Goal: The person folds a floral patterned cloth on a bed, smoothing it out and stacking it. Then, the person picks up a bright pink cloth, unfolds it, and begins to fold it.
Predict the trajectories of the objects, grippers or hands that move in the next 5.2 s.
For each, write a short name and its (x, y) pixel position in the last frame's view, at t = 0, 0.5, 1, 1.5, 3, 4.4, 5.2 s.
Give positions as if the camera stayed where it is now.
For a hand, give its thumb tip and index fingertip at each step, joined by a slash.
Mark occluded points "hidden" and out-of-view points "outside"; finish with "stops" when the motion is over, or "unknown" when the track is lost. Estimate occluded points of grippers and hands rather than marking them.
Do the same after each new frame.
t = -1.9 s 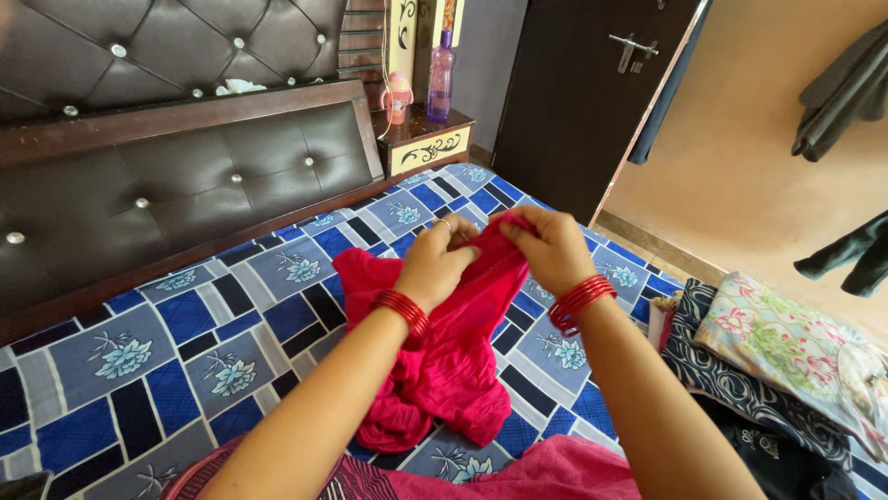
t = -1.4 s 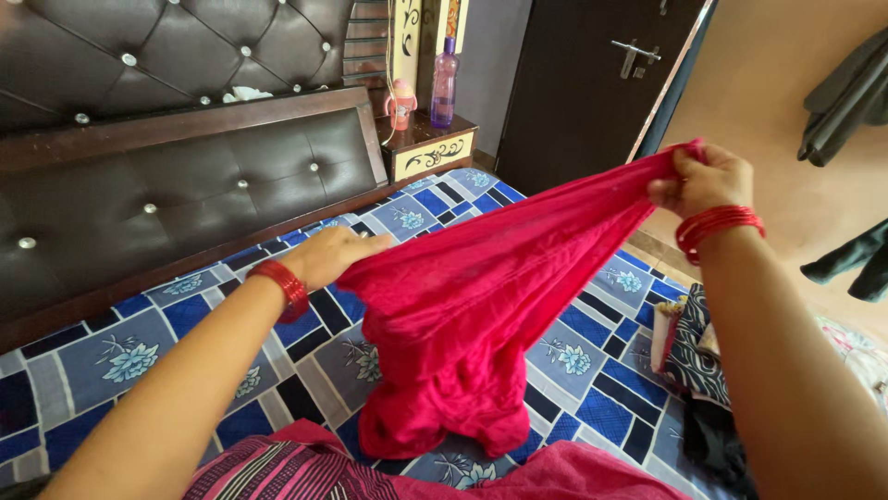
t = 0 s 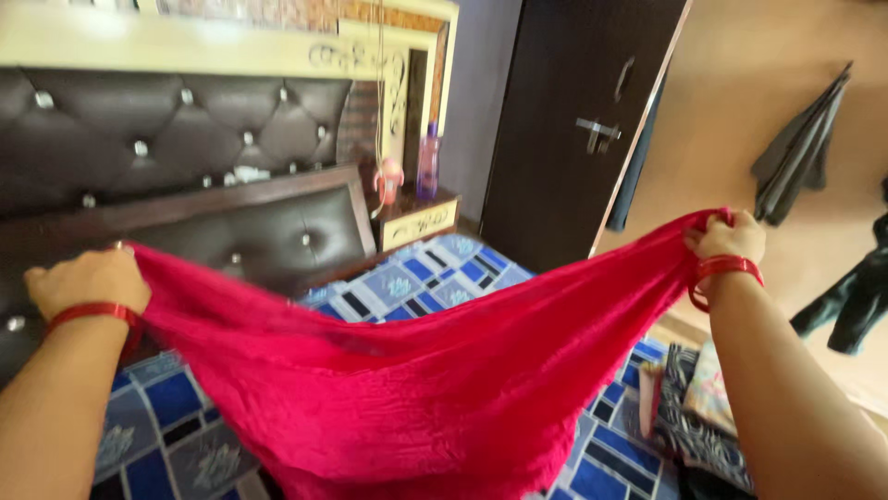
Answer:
bright pink cloth: (416, 396) (535, 337) (453, 318) (464, 302) (451, 328) (438, 394) (444, 397)
left hand: (114, 273)/(112, 271) (205, 205)/(203, 199) (467, 191)/(472, 191) (446, 188)/(442, 165) (396, 241)/(403, 239) (456, 274)/(458, 273) (449, 300)/(461, 294)
right hand: (721, 215)/(719, 210) (647, 158)/(637, 158) (518, 121)/(514, 116) (541, 72)/(540, 78) (627, 144)/(621, 156) (504, 244)/(498, 247) (494, 245)/(488, 248)

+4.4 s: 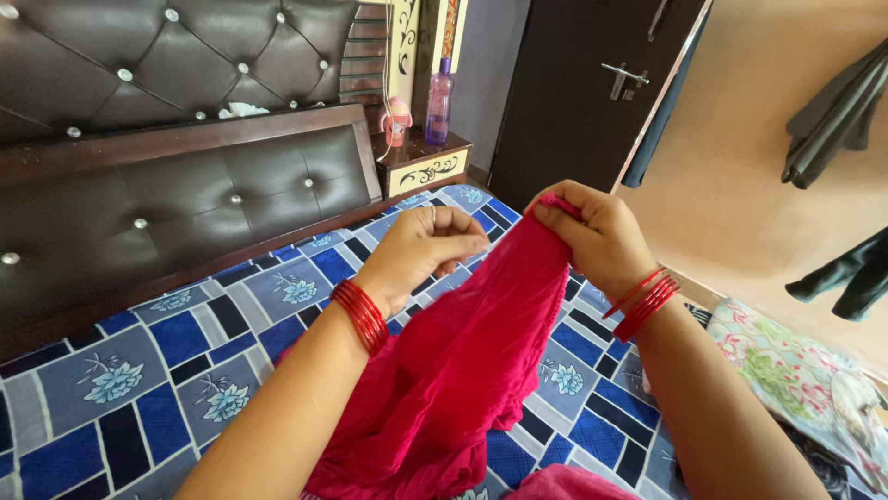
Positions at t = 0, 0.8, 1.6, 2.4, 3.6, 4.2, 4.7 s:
bright pink cloth: (458, 368) (463, 371) (466, 353) (453, 351) (461, 354) (447, 361) (438, 370)
left hand: (483, 240)/(485, 240) (472, 268)/(487, 262) (469, 280)/(475, 283) (420, 308)/(431, 302) (432, 273)/(438, 262) (438, 300)/(427, 281) (377, 343)/(401, 340)
right hand: (539, 209)/(531, 212) (527, 210)/(519, 213) (533, 217)/(526, 221) (537, 214)/(532, 214) (558, 201)/(550, 208) (563, 198)/(554, 205) (542, 208)/(532, 214)

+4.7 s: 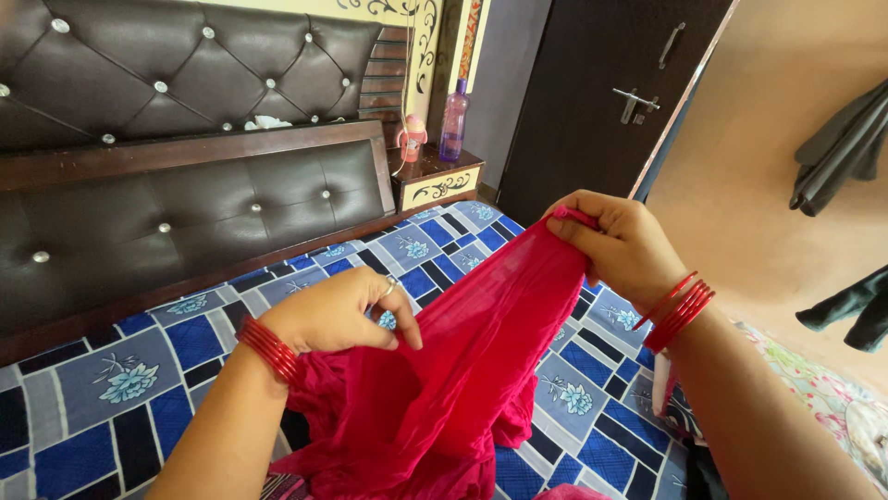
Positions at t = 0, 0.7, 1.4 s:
bright pink cloth: (451, 375) (481, 373) (437, 364)
left hand: (392, 348)/(416, 346) (474, 360)/(472, 337) (343, 324)/(353, 322)
right hand: (555, 221)/(545, 227) (586, 203)/(575, 208) (588, 224)/(579, 229)

